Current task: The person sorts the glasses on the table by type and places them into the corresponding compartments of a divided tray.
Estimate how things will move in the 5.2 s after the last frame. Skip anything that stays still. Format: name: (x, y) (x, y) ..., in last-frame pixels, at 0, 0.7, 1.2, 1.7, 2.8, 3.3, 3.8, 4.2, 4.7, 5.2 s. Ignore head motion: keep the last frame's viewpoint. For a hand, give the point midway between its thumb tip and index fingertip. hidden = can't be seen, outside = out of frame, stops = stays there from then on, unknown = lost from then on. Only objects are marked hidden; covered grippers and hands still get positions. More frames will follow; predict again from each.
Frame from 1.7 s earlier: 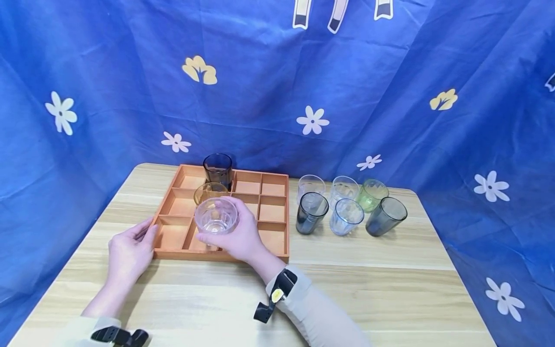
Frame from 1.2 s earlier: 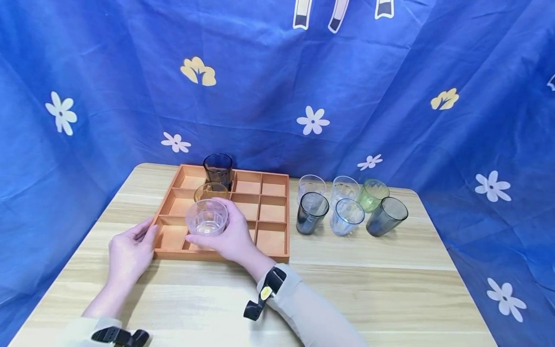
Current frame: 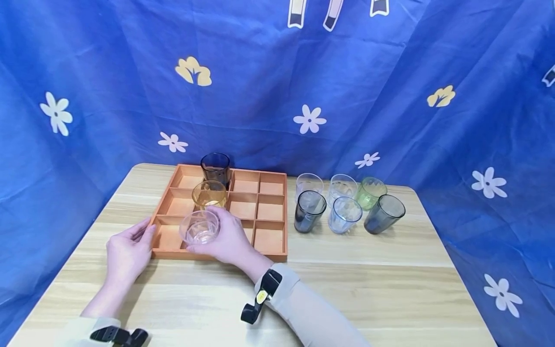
tall dark blue-gray glass: (309, 211) (309, 211) (309, 211) (309, 211) (310, 210) (309, 211) (306, 203) (297, 187) (281, 174) (262, 165)
right hand: (180, 228) (206, 226) (240, 213) (277, 201) (294, 204) (289, 208) (284, 200) (275, 186) (261, 172) (242, 161)

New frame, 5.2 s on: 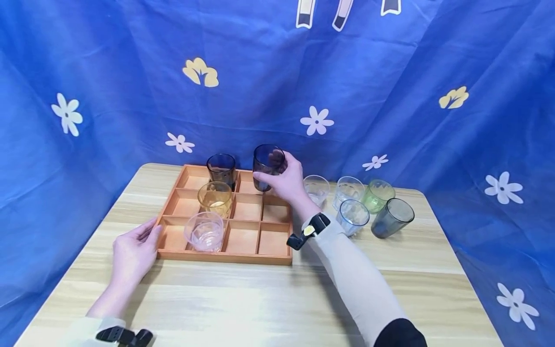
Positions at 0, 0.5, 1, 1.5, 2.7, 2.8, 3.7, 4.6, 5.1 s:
tall dark blue-gray glass: (268, 167) (256, 166) (252, 171) stops
right hand: (248, 163) (237, 162) (233, 169) (233, 172) (262, 178) (267, 180) (324, 197) (341, 210) (336, 215)

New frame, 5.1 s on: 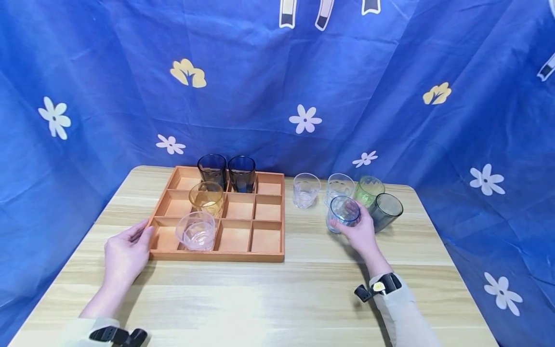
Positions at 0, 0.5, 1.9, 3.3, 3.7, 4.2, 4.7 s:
short light blue glass: (343, 213) (341, 212) (270, 192) (240, 198) (239, 200) stops
right hand: (326, 212) (325, 209) (250, 190) (221, 198) (221, 200) (226, 198) (249, 195)

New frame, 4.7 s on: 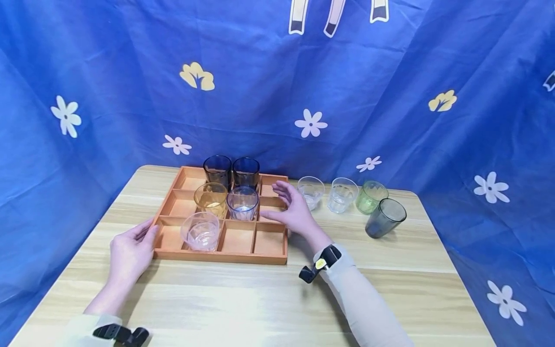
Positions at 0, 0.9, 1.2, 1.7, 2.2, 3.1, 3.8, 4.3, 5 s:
short clear glass: (310, 193) (310, 193) (310, 193) (309, 194) (309, 193) (297, 195) (265, 211) (246, 220) (238, 227)
right hand: (253, 197) (300, 188) (301, 188) (296, 188) (293, 188) (278, 192) (246, 211) (225, 221) (215, 230)

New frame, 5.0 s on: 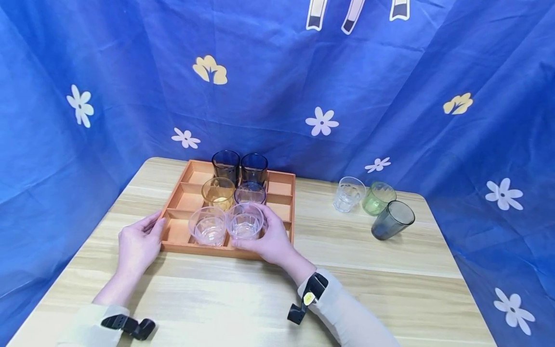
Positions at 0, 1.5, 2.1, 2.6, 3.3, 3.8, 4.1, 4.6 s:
right hand: (223, 225) (232, 229) (267, 223) (305, 214) (335, 199) (341, 194) (341, 192) (335, 188)

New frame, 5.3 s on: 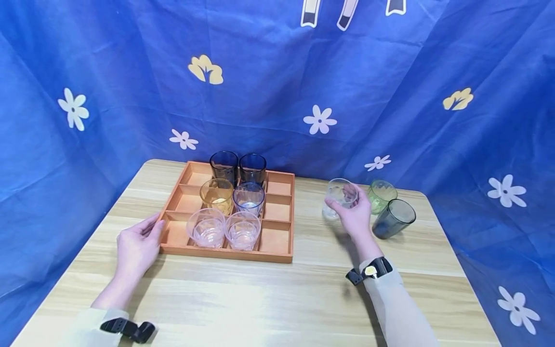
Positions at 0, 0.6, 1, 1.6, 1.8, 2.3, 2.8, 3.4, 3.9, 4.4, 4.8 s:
short clear glass: (340, 199) (308, 208) (290, 216) (280, 227) stops
right hand: (323, 191) (290, 203) (272, 213) (260, 226) (259, 228) (259, 229) (262, 227) (285, 224) (317, 222) (350, 218) (389, 214)

